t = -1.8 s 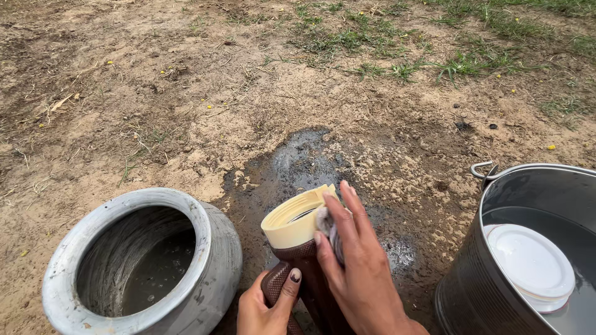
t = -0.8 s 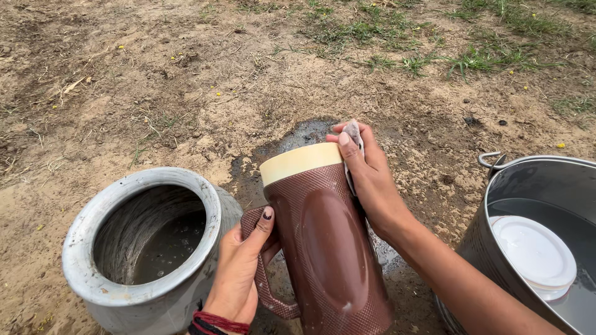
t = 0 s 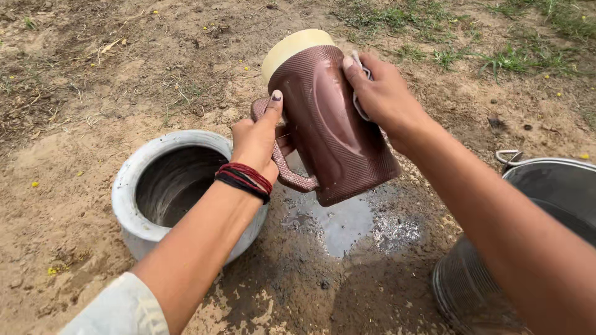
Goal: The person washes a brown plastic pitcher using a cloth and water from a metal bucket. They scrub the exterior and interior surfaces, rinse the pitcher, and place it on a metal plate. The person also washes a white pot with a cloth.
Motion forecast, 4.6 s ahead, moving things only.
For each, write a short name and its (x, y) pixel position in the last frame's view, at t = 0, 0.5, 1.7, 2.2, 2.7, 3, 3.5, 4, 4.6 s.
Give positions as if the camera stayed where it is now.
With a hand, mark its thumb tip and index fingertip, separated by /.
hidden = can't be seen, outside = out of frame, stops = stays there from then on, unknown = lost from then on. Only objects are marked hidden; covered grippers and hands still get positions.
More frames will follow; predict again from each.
brown plastic pitcher with cream rim: (328, 121) (329, 157) (353, 182) (316, 190) (349, 172) (319, 171) (312, 170) (329, 170) (340, 177)
small grey-white cloth: (359, 79) (322, 184) (434, 150) (341, 177) (301, 161) (348, 112) (360, 121) (293, 207) (409, 133)
left hand: (274, 99)/(282, 107) (292, 161)/(297, 172) (309, 207)/(320, 215) (313, 227)/(318, 228) (333, 225)/(332, 212) (326, 217)/(340, 206) (309, 215)/(313, 204) (312, 216)/(321, 207) (321, 216)/(321, 208)
right hand: (352, 59)/(343, 64) (319, 184)/(332, 152) (435, 128)/(420, 142) (333, 185)/(338, 155) (295, 171)/(302, 132) (341, 113)/(349, 95) (353, 122)/(364, 102) (304, 207)/(293, 178) (396, 130)/(405, 103)

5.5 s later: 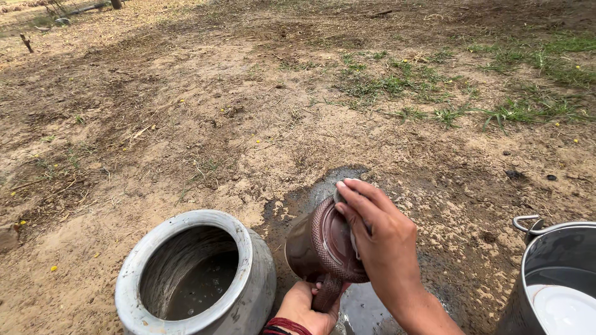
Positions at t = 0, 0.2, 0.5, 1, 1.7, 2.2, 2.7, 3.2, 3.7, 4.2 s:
brown plastic pitcher with cream rim: (326, 244) (334, 242) (329, 241) (330, 226) (328, 229) (337, 226) (336, 222) (327, 242) (346, 271) (363, 291)
small grey-white cloth: (343, 205) (384, 214) (381, 214) (350, 246) (332, 269) (373, 271) (416, 273) (371, 206) (384, 242) hidden
left hand: (319, 282)/(319, 272) (319, 283)/(314, 280) (313, 277)/(311, 275) (327, 264)/(332, 251) (341, 271)/(339, 277) (342, 264)/(348, 262) (331, 261)/(333, 252) (327, 288)/(324, 280) (319, 297)/(301, 268) (329, 299)/(339, 257)
right hand: (342, 214)/(343, 191) (375, 202)/(382, 185) (366, 212)/(375, 187) (353, 260)/(344, 242) (338, 271)/(323, 248) (362, 267)/(346, 248) (395, 257)/(398, 242) (358, 196)/(368, 195) (376, 232)/(381, 233) (374, 205)/(380, 210)

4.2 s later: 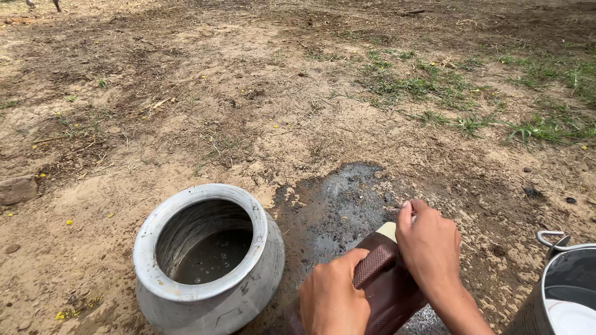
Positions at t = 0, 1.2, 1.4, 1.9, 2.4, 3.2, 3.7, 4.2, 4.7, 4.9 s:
brown plastic pitcher with cream rim: (382, 284) (371, 272) (353, 266) (339, 251) (330, 235) (341, 236) (343, 247) (334, 235) (339, 229) (334, 230)
small grey-white cloth: hidden (425, 259) (379, 250) (378, 258) (409, 248) (409, 227) (382, 215) (378, 241) (440, 231) (417, 221)
left hand: (349, 286)/(363, 247) (396, 277)/(393, 300) (384, 271)/(380, 292) (329, 228)/(353, 269) (387, 247)/(368, 244) (361, 261)/(365, 249) (364, 268)/(367, 251) (361, 265)/(362, 263) (342, 251)/(348, 253) (352, 253)/(342, 244)
right hand: (403, 202)/(406, 208) (453, 201)/(425, 217) (387, 187)/(381, 218) (365, 245)/(365, 249) (400, 239)/(392, 228) (381, 223)/(395, 214) (370, 216)/(372, 201) (379, 256)/(364, 227) (440, 240)/(444, 221) (418, 238)/(422, 225)

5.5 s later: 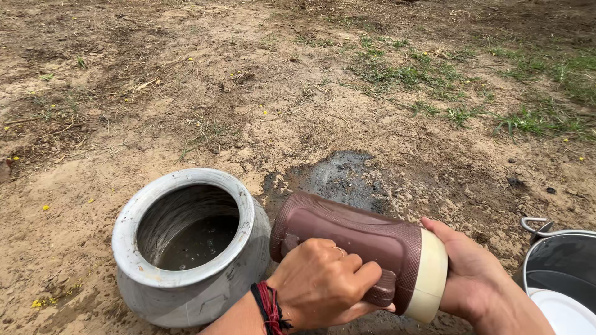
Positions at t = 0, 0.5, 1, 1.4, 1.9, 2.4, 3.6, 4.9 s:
brown plastic pitcher with cream rim: (359, 251) (337, 149) (335, 89) (299, 141) (311, 167) (311, 192) (344, 187) (332, 206)
small grey-white cloth: hidden hidden (390, 116) (360, 136) (315, 165) (302, 216) hidden hidden
left hand: (381, 303)/(352, 281) (359, 172)/(318, 145) (350, 89)/(328, 46) (321, 116)/(302, 75) (314, 126)/(325, 143) (322, 163)/(324, 175) (365, 157)/(351, 173) (342, 169)/(336, 177)
right hand: (423, 214)/(392, 225) (398, 139)/(371, 135) (396, 83)/(369, 90) (360, 113)/(330, 124) (295, 198)/(309, 173) (300, 243)/(320, 235) (302, 197)/(302, 186) (324, 219)/(322, 208)

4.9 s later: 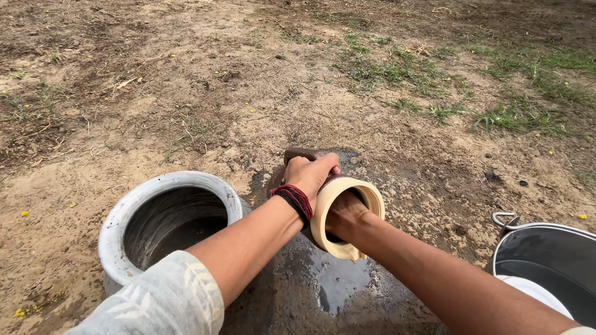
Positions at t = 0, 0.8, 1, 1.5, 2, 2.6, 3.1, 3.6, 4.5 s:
brown plastic pitcher with cream rim: (328, 203) (309, 203) (324, 212) (358, 189) (358, 186) (303, 192) (313, 231) (313, 212) (312, 210)
small grey-white cloth: hidden hidden hidden hidden hidden (308, 219) (335, 195) (348, 227) (350, 200)
left hand: (337, 166)/(331, 174) (300, 159)/(299, 164) (326, 171)/(322, 179) (367, 149)/(362, 161) (362, 143)/(361, 155) (292, 150)/(289, 157) (331, 177)/(331, 186) (322, 148)/(319, 160) (312, 146)/(312, 157)
right hand: (320, 215)/(318, 205) (328, 242)/(313, 239) (314, 235)/(310, 225) (314, 193)/(311, 184) (315, 158)/(305, 159) (322, 237)/(305, 223) (374, 226)/(335, 211) (364, 249)/(341, 229) (374, 211)/(346, 190)

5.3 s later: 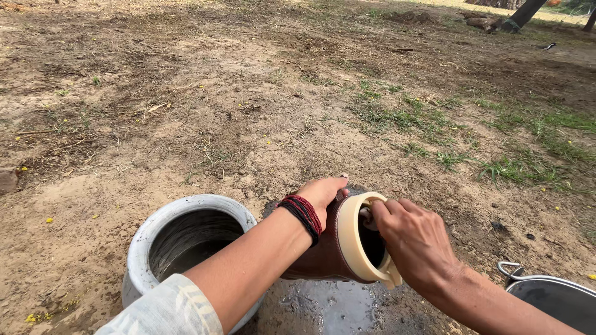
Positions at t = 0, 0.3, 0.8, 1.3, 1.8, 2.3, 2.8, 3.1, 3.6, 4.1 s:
brown plastic pitcher with cream rim: (337, 240) (342, 237) (334, 236) (329, 238) (325, 227) (316, 217) (312, 201) (317, 209) (330, 215) (316, 207)
small grey-white cloth: (369, 218) (373, 191) (369, 188) (357, 247) (363, 232) (377, 245) (348, 263) (364, 236) (361, 238) (331, 217)
left hand: (343, 176)/(342, 188) (338, 177)/(346, 186) (328, 176)/(333, 184) (332, 173)/(332, 184) (348, 173)/(344, 193) (338, 169)/(328, 192) (342, 163)/(332, 187) (341, 166)/(332, 187) (349, 173)/(347, 180) (312, 166)/(315, 175)
right hand: (382, 222)/(386, 212) (374, 194)/(386, 189) (373, 194)/(383, 190) (371, 248)/(365, 238) (381, 243)/(366, 224) (391, 255)/(368, 246) (354, 269)/(343, 259) (383, 242)/(367, 232) (378, 242)/(365, 229) (327, 193)/(318, 198)

